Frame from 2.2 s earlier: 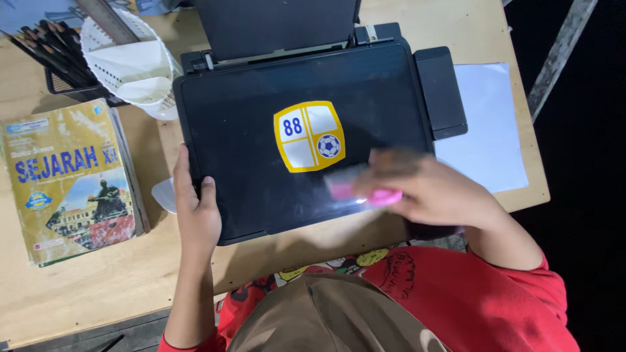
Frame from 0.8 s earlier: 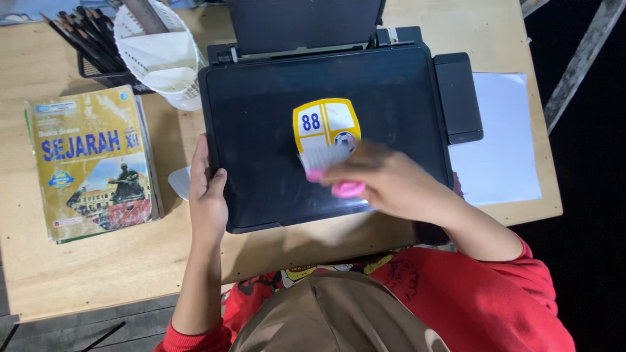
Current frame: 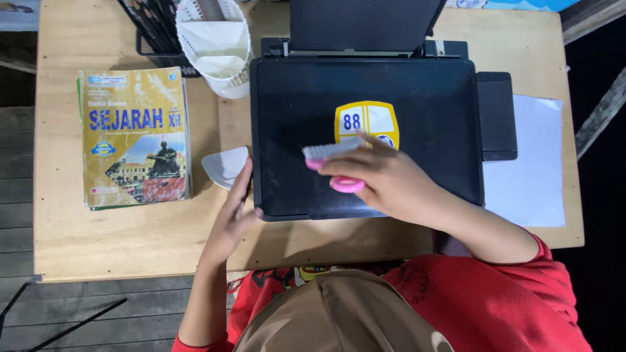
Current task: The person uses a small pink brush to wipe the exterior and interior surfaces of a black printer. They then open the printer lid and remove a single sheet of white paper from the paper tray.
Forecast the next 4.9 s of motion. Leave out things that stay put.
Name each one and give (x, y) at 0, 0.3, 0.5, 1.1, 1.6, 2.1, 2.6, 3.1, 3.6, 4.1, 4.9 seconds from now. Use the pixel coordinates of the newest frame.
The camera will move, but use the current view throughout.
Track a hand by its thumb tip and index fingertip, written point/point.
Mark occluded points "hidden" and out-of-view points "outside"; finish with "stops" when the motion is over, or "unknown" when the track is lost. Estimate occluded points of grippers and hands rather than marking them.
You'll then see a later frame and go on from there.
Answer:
small pink brush with white bristles: (335, 165) (315, 202) (302, 199) (285, 219) (276, 175) (281, 120) (286, 110) (288, 111) (285, 119) (292, 122) (271, 172)
left hand: (263, 215)/(250, 162) (275, 225)/(249, 165) (276, 227)/(249, 164) (275, 229)/(246, 164) (275, 225)/(226, 155) (272, 210)/(226, 146) (275, 204)/(231, 140) (276, 206)/(235, 142) (276, 204)/(234, 141) (277, 206)/(232, 140) (277, 235)/(225, 147)
right hand: (349, 186)/(325, 170) (325, 212)/(307, 204) (312, 210)/(284, 209) (307, 228)/(275, 232) (302, 191)/(268, 189) (296, 143)/(263, 127) (311, 134)/(276, 120) (313, 140)/(285, 128) (308, 145)/(274, 133) (317, 146)/(285, 133) (283, 186)/(262, 179)

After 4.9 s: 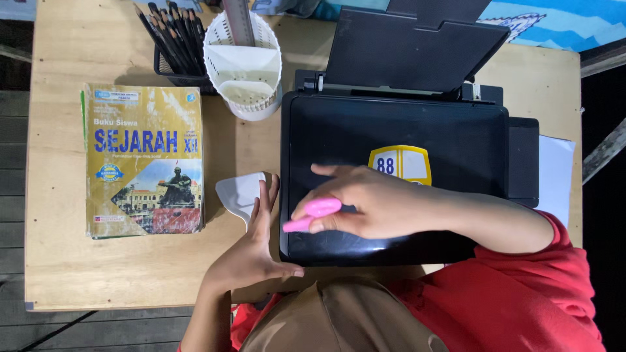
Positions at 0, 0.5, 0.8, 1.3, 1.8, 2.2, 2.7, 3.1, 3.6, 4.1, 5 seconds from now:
small pink brush with white bristles: (311, 216) (314, 218) (320, 242) (373, 274) (417, 244) (453, 247) (425, 96) (378, 78) (401, 51) (412, 42) (435, 82)
left hand: (305, 273)/(255, 177) (303, 272)/(254, 183) (305, 269)/(265, 189) (326, 274)/(294, 194) (356, 273)/(349, 204) (371, 264)/(371, 194) (364, 173)/(360, 124) (363, 164)/(362, 121) stops
right hand: (322, 231)/(302, 224) (325, 226)/(306, 226) (336, 251)/(320, 254) (389, 281)/(369, 282) (428, 258)/(412, 247) (457, 255)/(444, 242) (427, 110)/(426, 95) (390, 92)/(379, 78) (400, 82)/(399, 65) (416, 78)/(417, 67) (439, 97)/(433, 85)

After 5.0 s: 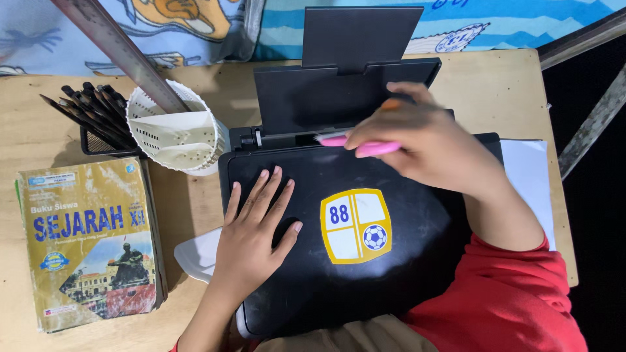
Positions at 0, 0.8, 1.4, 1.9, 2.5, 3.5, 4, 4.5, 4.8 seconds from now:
small pink brush with white bristles: (355, 144) (391, 89) (375, 134) (376, 141) (379, 129) (406, 115) (402, 109) (387, 105) (388, 118)
right hand: (363, 158)/(353, 149) (394, 107)/(396, 102) (376, 147)/(364, 137) (386, 151)/(372, 142) (389, 136)/(378, 127) (413, 124)/(403, 112) (409, 118)/(401, 112) (397, 116)/(383, 110) (397, 131)/(390, 124)

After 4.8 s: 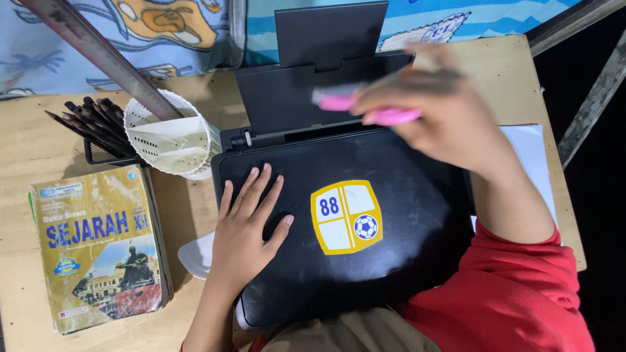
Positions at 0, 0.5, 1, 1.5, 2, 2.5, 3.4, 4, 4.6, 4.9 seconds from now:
small pink brush with white bristles: (362, 107) (340, 122) (329, 110) (325, 76) (295, 108) (281, 97) (238, 137) (239, 138) (272, 120) (263, 130)
right hand: (371, 119)/(364, 112) (352, 130)/(337, 126) (336, 122)/(326, 113) (338, 90)/(330, 83) (311, 129)/(306, 122) (301, 127)/(292, 117) (252, 146)/(242, 139) (252, 152)/(241, 141) (286, 126)/(268, 115) (278, 151)/(265, 132)

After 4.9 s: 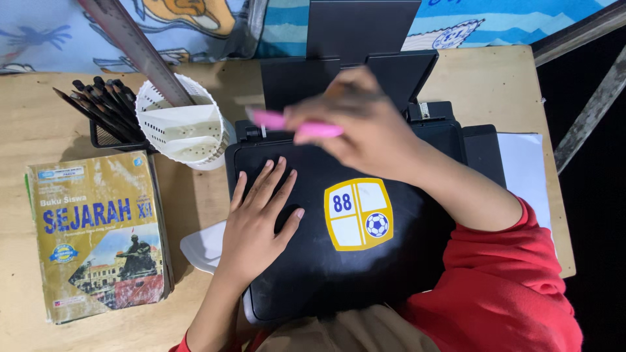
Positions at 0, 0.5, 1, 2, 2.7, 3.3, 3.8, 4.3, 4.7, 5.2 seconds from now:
small pink brush with white bristles: (291, 123) (367, 97) (397, 81) (429, 111) (456, 95) (460, 106) (479, 85) (418, 93) (374, 125) (357, 124)
right hand: (304, 146)/(294, 125) (375, 108)/(365, 100) (403, 87)/(393, 77) (433, 122)/(432, 119) (466, 99)/(461, 87) (473, 108)/(464, 104) (471, 93)/(475, 85) (429, 101)/(423, 98) (381, 133)/(370, 124) (373, 139)/(355, 133)

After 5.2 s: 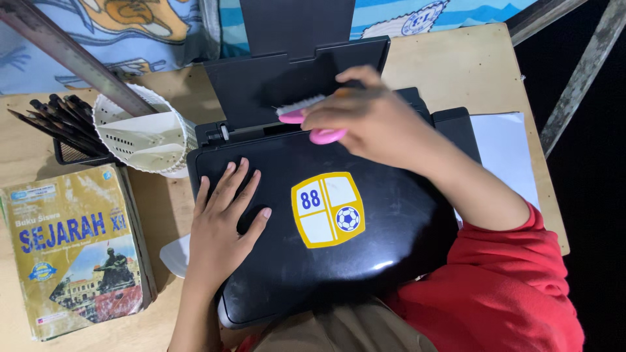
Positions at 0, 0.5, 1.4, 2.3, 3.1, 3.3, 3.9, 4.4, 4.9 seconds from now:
small pink brush with white bristles: (311, 118) (288, 133) (257, 99) (318, 109) (358, 63) (358, 107) (334, 69) (421, 95) (421, 111)
right hand: (329, 132)/(310, 127) (298, 150)/(291, 149) (279, 114)/(260, 107) (323, 114)/(317, 111) (377, 69)/(365, 71) (371, 120)/(360, 108) (349, 82)/(335, 72) (426, 85)/(430, 82) (431, 103)/(430, 99)

